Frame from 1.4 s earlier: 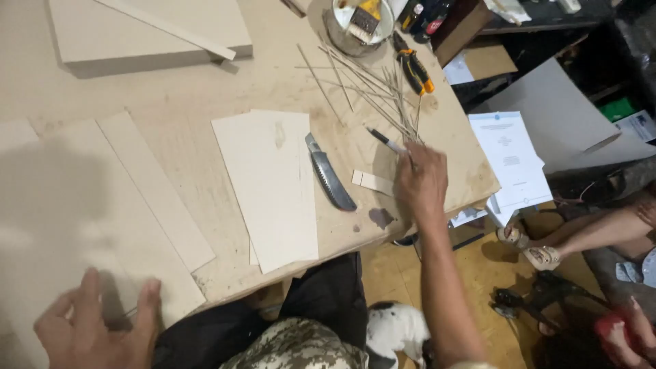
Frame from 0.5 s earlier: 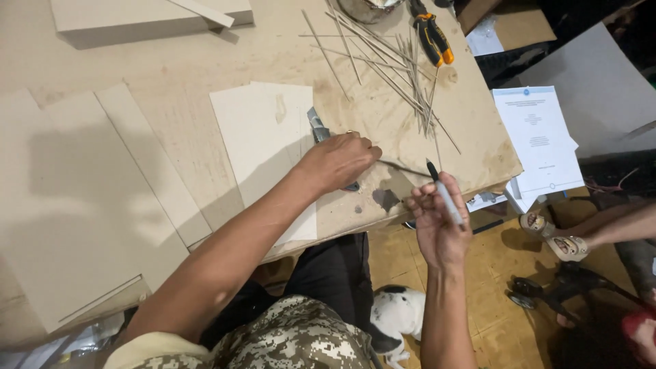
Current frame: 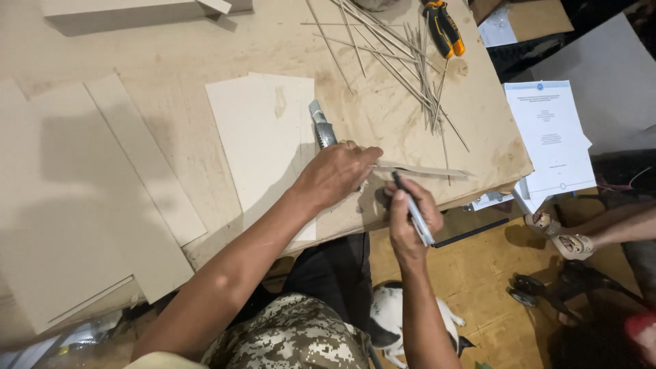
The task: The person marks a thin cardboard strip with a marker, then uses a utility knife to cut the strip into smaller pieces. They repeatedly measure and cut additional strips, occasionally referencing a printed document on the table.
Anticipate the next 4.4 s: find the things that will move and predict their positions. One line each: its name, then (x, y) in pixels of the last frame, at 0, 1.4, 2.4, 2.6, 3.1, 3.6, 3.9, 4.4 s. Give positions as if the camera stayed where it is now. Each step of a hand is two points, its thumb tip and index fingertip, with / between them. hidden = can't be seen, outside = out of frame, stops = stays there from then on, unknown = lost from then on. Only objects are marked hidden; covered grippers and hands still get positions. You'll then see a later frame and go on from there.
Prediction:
grey marker with black tip: (413, 209) (401, 207) (402, 207) (401, 207) (402, 207) (404, 209) (467, 159) (430, 92)
small cardboard strip with marker lines: (418, 170) (416, 166) (415, 165) (415, 165) (415, 166) (416, 168) (415, 169) (362, 187)
left hand: (364, 165)/(375, 163) (361, 165)/(366, 168) (362, 163)/(364, 171) (361, 165)/(364, 173) (362, 166)/(364, 172) (361, 166)/(362, 174) (373, 166)/(372, 170) (321, 170)/(323, 179)
right hand: (396, 190)/(398, 179) (393, 187)/(391, 182) (393, 186)/(391, 181) (392, 186)/(391, 181) (392, 186)/(391, 181) (390, 186)/(389, 184) (451, 134)/(454, 130) (379, 164)/(377, 126)

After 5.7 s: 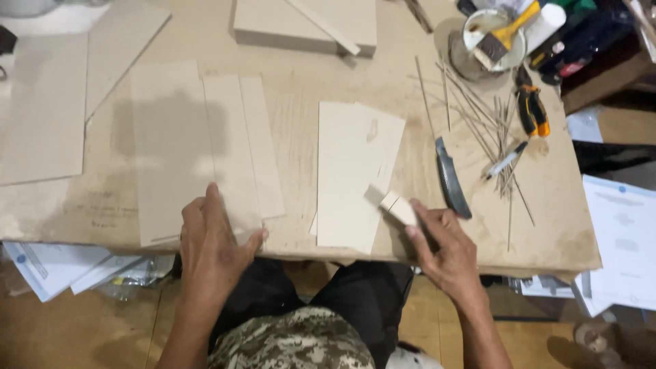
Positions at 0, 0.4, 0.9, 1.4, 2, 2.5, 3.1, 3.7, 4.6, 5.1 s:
small cardboard strip with marker lines: (415, 220) (404, 211) (409, 218) (414, 220) (416, 223) (405, 219) (397, 219) (395, 238) (399, 231) (411, 220)
long wide cardboard strip: (232, 159) (242, 166) (304, 154) (319, 157) (327, 167) (330, 169) (338, 173) (335, 173) (339, 164) (339, 162)
left hand: (264, 236)/(213, 184) (234, 214)/(222, 191) (294, 219)/(280, 191) (310, 217)/(295, 186) (325, 217)/(308, 185) (331, 217)/(312, 180) (337, 222)/(321, 186) (324, 219)/(306, 186) (331, 220)/(312, 186) (329, 218)/(310, 184)
right hand: (411, 232)/(415, 201) (398, 223)/(398, 195) (387, 226)/(380, 211) (389, 227)/(381, 212) (390, 233)/(379, 209) (386, 222)/(372, 201) (391, 221)/(376, 204) (391, 237)/(382, 213) (395, 220)/(390, 206) (397, 216)/(394, 192)

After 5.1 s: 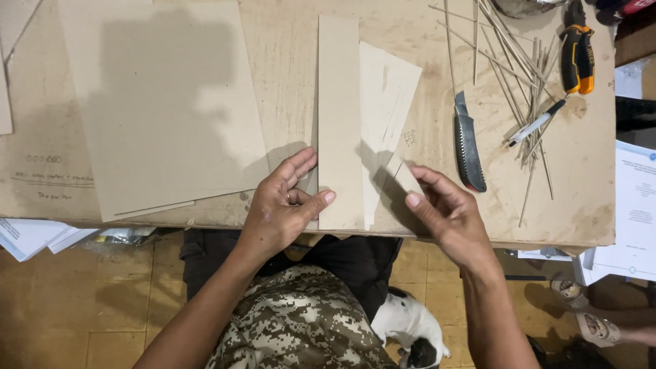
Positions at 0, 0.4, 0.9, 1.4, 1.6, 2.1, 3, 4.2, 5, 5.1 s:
small cardboard strip with marker lines: (422, 200) (427, 209) stops
left hand: (328, 197)/(306, 152) (327, 193)/(307, 148) (331, 196)/(310, 152) (324, 195)/(311, 155) (318, 193)/(305, 151) (322, 193)/(308, 150) (333, 194)/(320, 146) (355, 226)/(350, 211) stops
right hand: (406, 196)/(405, 166) (393, 218)/(387, 197) (387, 225)/(380, 198) (392, 218)/(382, 197) stops

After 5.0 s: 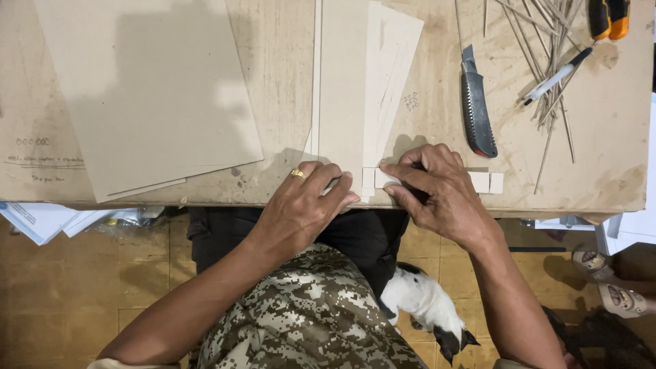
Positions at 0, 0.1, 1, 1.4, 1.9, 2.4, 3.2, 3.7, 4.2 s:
small cardboard strip with marker lines: (433, 180) (433, 180) (434, 181) (437, 182) (448, 27) (439, 16) stops
left hand: (352, 197)/(349, 182) (352, 198)/(347, 181) (345, 188)/(341, 190) (350, 190)/(374, 123) (351, 194)/(373, 95) (355, 197)/(373, 101) (352, 199)/(376, 94) (354, 201)/(374, 93) (353, 201)/(373, 89)
right hand: (389, 188)/(382, 172) (389, 188)/(383, 172) (388, 190)/(382, 173) (390, 194)/(381, 169) (405, 38)/(402, 15) (394, 31)/(387, 8) (399, 31)/(391, 6) stops

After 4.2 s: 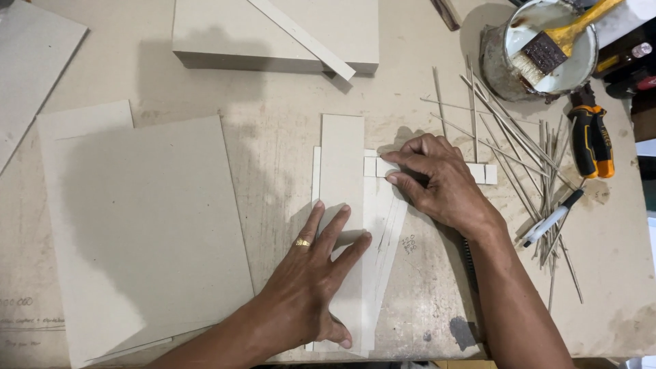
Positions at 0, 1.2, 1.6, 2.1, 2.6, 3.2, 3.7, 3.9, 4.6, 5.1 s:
small cardboard strip with marker lines: (430, 170) (430, 172) (431, 173) (431, 173) (431, 174) (438, 336) (431, 343) stops
right hand: (391, 182)/(381, 156) (389, 183)/(382, 157) (390, 185)/(381, 158) (389, 185)/(381, 159) (389, 186)/(383, 160) (389, 347)/(380, 324) (386, 351)/(379, 321) stops

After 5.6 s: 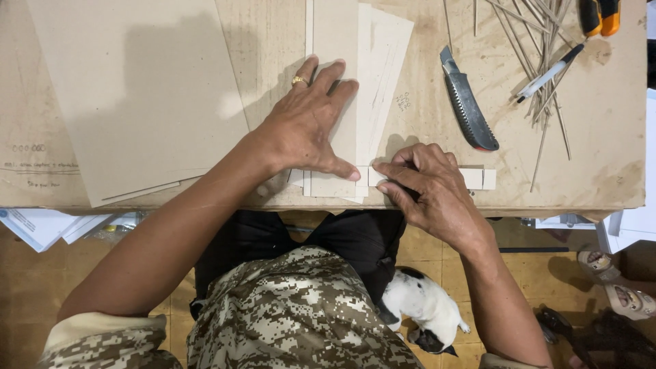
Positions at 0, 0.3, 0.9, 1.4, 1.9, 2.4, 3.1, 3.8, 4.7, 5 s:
small cardboard strip with marker lines: (426, 177) (426, 178) (426, 177) (424, 177) (465, 54) (423, 0) (423, 1) outside outside outside
dark utility knife: (466, 101) (466, 101) (466, 101) (466, 101) (466, 101) (466, 101) (466, 101) (466, 101) (407, 92) (373, 42)
left hand: (356, 182)/(355, 87) (356, 182)/(356, 86) (356, 183)/(355, 86) (347, 184)/(355, 85) (348, 182)/(348, 73) (355, 197)/(355, 76) (351, 192)/(357, 78) (350, 195)/(355, 38) (335, 155)/(347, 49) (335, 157)/(347, 46)
right hand: (381, 190)/(375, 166) (381, 190)/(375, 166) (382, 189)/(374, 165) (382, 188)/(374, 164) (422, 68)/(414, 45) (386, 25)/(377, 1) (384, 30)/(377, 6) outside (395, 110)/(412, 76) (371, 56)/(385, 25)

